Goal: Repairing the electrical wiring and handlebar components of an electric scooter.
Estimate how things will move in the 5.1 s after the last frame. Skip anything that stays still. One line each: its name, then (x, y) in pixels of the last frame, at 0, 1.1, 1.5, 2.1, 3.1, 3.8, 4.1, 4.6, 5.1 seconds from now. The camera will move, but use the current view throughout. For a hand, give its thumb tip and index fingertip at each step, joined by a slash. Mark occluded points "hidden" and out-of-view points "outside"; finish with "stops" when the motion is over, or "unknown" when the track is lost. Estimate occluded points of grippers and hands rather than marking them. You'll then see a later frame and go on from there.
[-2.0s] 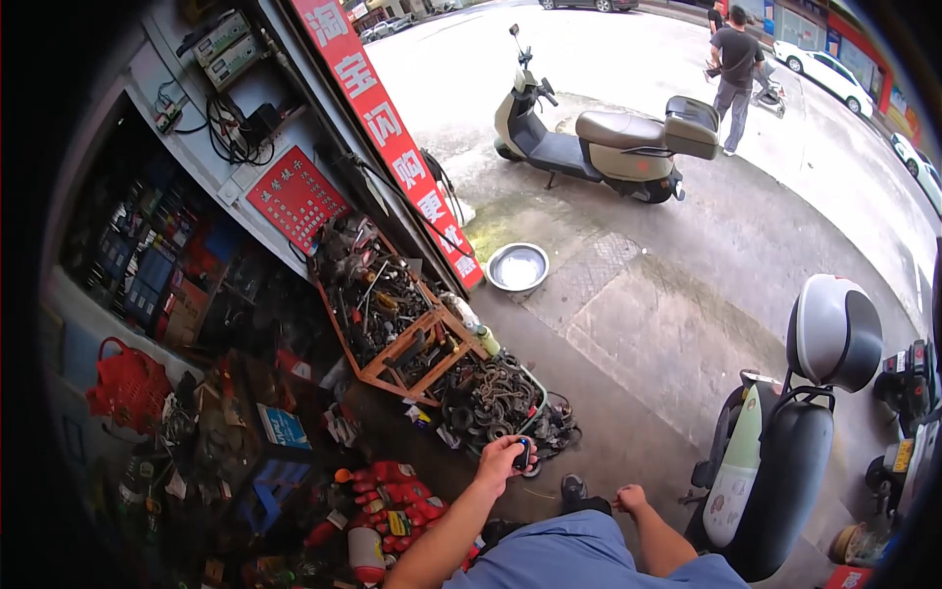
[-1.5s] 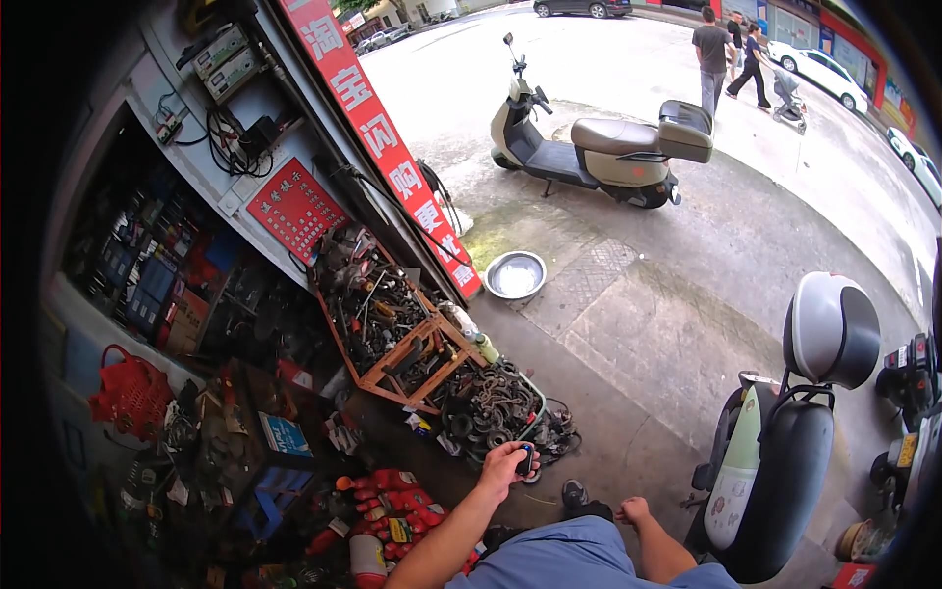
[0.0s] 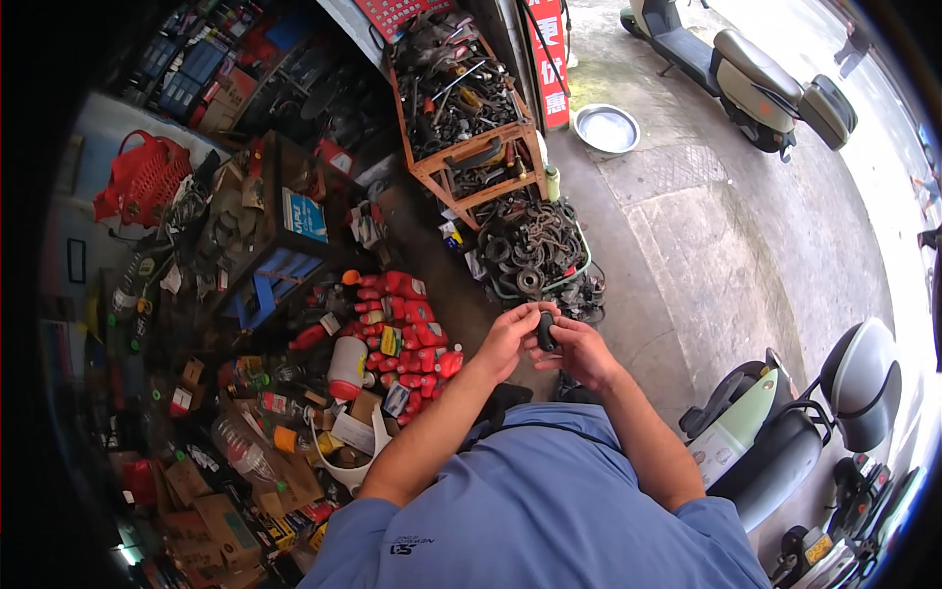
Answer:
black oval key fob: (546, 331) (565, 310) (595, 294) hidden hidden hidden hidden hidden hidden
small dark remote fob: hidden hidden hidden hidden hidden (238, 312) (231, 319) (262, 307) hidden
left hand: (536, 311)/(552, 308) (515, 323)/(526, 318) (485, 333)/(492, 329) (337, 350)/(337, 348) (268, 315)/(269, 315) (236, 315)/(241, 318) (230, 323)/(234, 324) (257, 312)/(258, 313) (253, 318)/(253, 313)
right hand: (555, 327)/(539, 325) (565, 304)/(553, 303) (595, 277)/(586, 278) (614, 246)/(609, 250) (567, 278)/(575, 283) (565, 275)/(573, 280) (567, 271)/(578, 276) (563, 268)/(572, 273) (569, 272)/(582, 277)

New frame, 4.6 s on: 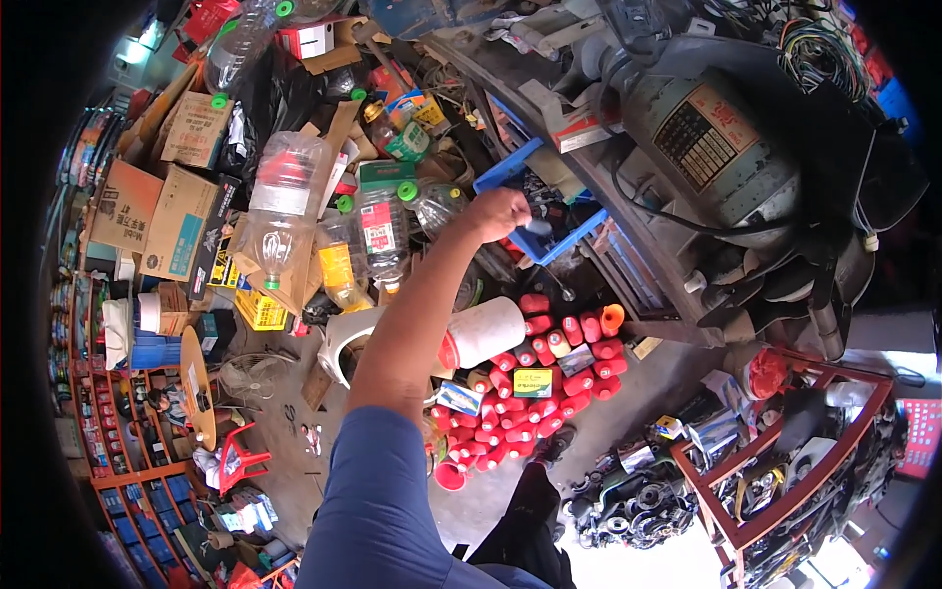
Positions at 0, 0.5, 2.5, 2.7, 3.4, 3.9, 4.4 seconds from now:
black oval key fob: hidden hidden hidden hidden (687, 587) outside outside
left hand: (525, 220)/(524, 216) (508, 204)/(519, 198) (513, 214)/(512, 207) (505, 207)/(505, 199) (554, 220)/(551, 209) (564, 492)/(566, 479) (555, 577)/(561, 565)
right hand: outside outside outside outside outside/(697, 575) outside outside

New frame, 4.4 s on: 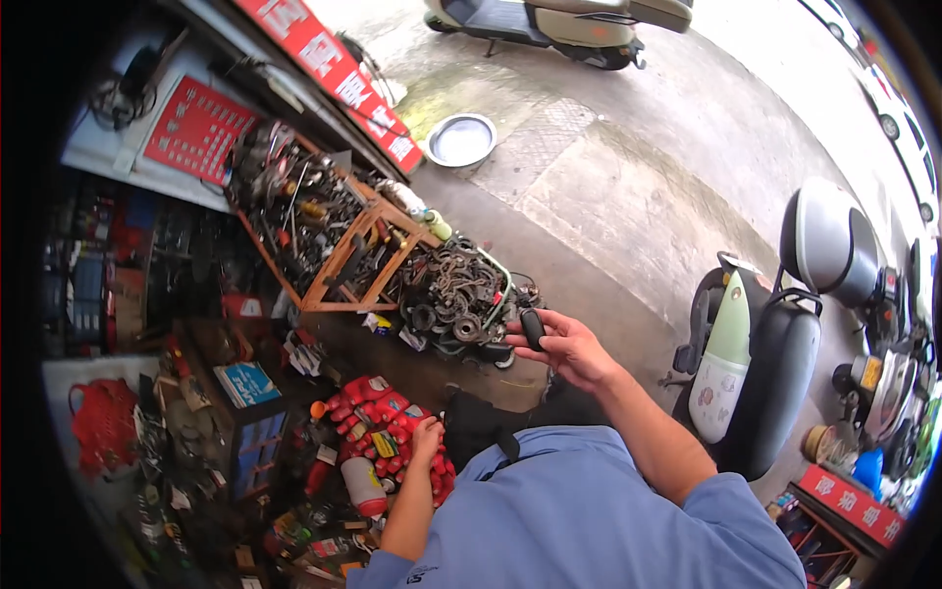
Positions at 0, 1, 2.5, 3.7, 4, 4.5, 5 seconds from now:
black oval key fob: (533, 330) (688, 150) (605, 5) outside outside outside outside
left hand: (439, 424)/(436, 417) (542, 232)/(537, 231) (562, 113)/(557, 120) outside outside outside outside
right hand: (540, 343)/(522, 315) (695, 157)/(684, 144) (611, 6)/(601, 4) outside outside outside outside

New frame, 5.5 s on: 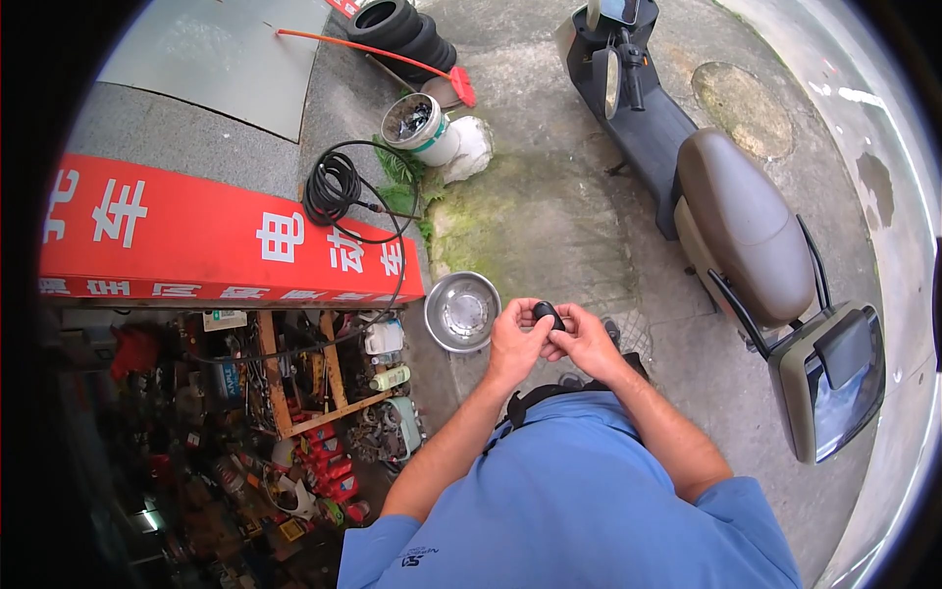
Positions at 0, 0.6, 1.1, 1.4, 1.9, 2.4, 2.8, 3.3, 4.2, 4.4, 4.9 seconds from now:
black oval key fob: (548, 317) (544, 316) (541, 317) (540, 320) (541, 318) (546, 320) (552, 324) (557, 326) (519, 353) (495, 400) (443, 510)
left hand: (549, 318)/(541, 307) (545, 317)/(537, 307) (538, 320)/(535, 308) (538, 321)/(534, 311) (540, 321)/(536, 311) (545, 319)/(543, 310) (549, 318)/(548, 313) (552, 320)/(551, 316) (510, 351)/(509, 346) (485, 403)/(487, 397) (443, 514)/(449, 510)
right hand: (554, 332)/(548, 316) (549, 333)/(544, 314) (547, 334)/(541, 316) (545, 337)/(538, 319) (547, 336)/(540, 317) (555, 334)/(547, 318) (559, 337)/(551, 321) (562, 339)/(554, 322) (527, 358)/(518, 348) (502, 402)/(497, 402) (444, 513)/(449, 506)

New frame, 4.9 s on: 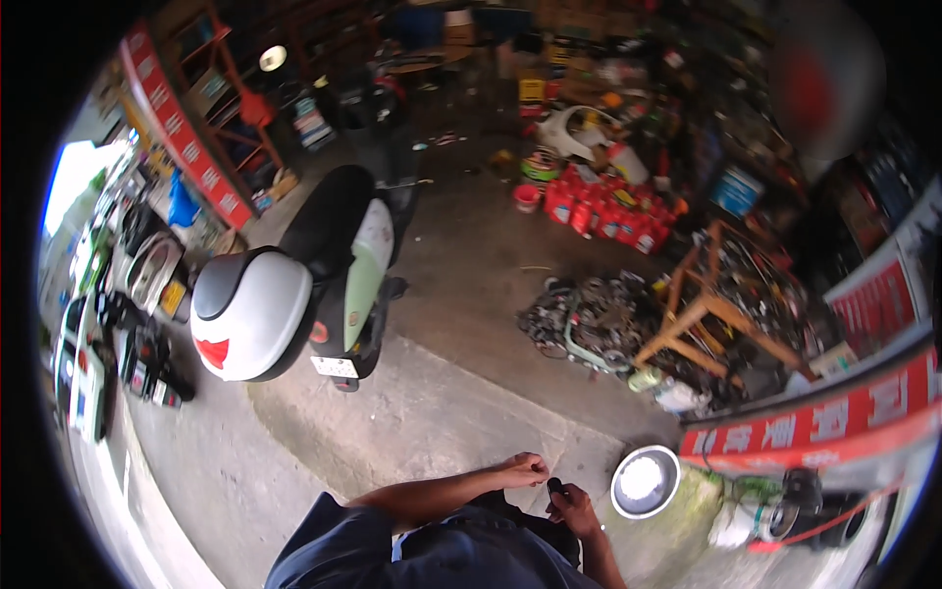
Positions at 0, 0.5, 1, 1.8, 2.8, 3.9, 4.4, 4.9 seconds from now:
black oval key fob: (556, 489) (577, 385) (572, 227) (646, 155) hidden hidden hidden hidden
left hand: (548, 477)/(544, 476) (467, 398)/(465, 396) (442, 300)/(442, 305) (509, 160)/(510, 163) (547, 147)/(535, 158) (555, 175)/(549, 173) (528, 179)/(528, 179) (488, 196)/(488, 201)
right hand: (556, 495)/(555, 495) (575, 387)/(576, 387) (564, 225)/(565, 226) (646, 154)/(643, 156) (703, 133)/(704, 135) (700, 138)/(700, 138) (609, 141)/(606, 142) (536, 128)/(535, 131)

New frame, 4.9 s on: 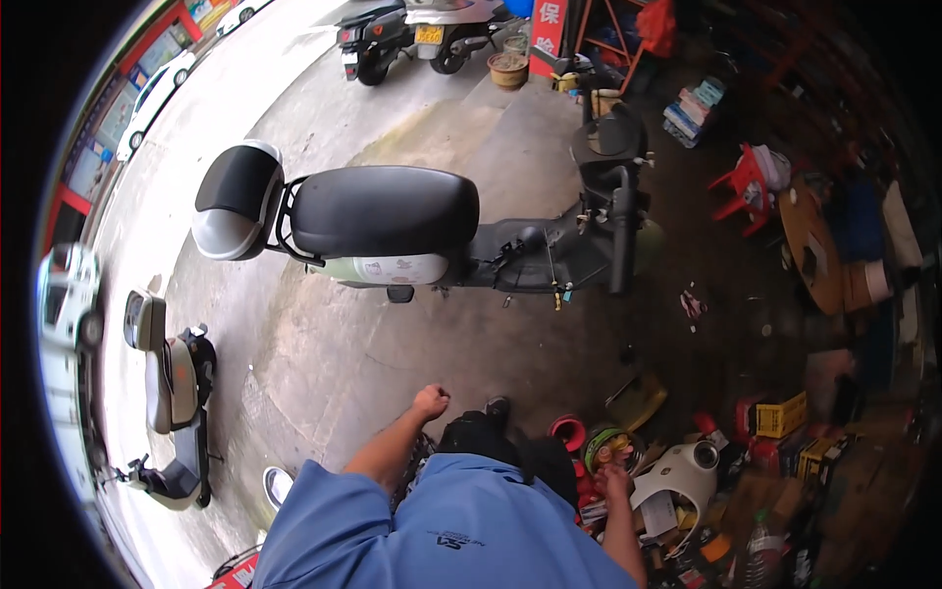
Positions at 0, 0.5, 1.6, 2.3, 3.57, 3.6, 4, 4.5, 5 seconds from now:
black handlebar switch and brake lever assembly: (509, 252) (509, 252) (510, 250) (508, 262) (463, 299) (463, 302) (472, 305) stops
left hand: (447, 401)/(447, 400) (427, 422)/(428, 422) (377, 434)/(381, 439) (383, 419)/(386, 423) (468, 312)/(460, 309) (468, 315)/(460, 312) (478, 322)/(470, 315) (484, 319)/(476, 313) (485, 318)/(478, 312)
right hand: (606, 468)/(603, 466) (551, 354)/(548, 355) (509, 266)/(524, 257) (506, 278)/(516, 269) (523, 262)/(521, 265) (523, 260)/(522, 263) (524, 254)/(522, 258) (547, 267)/(548, 264) (538, 256)/(540, 259)

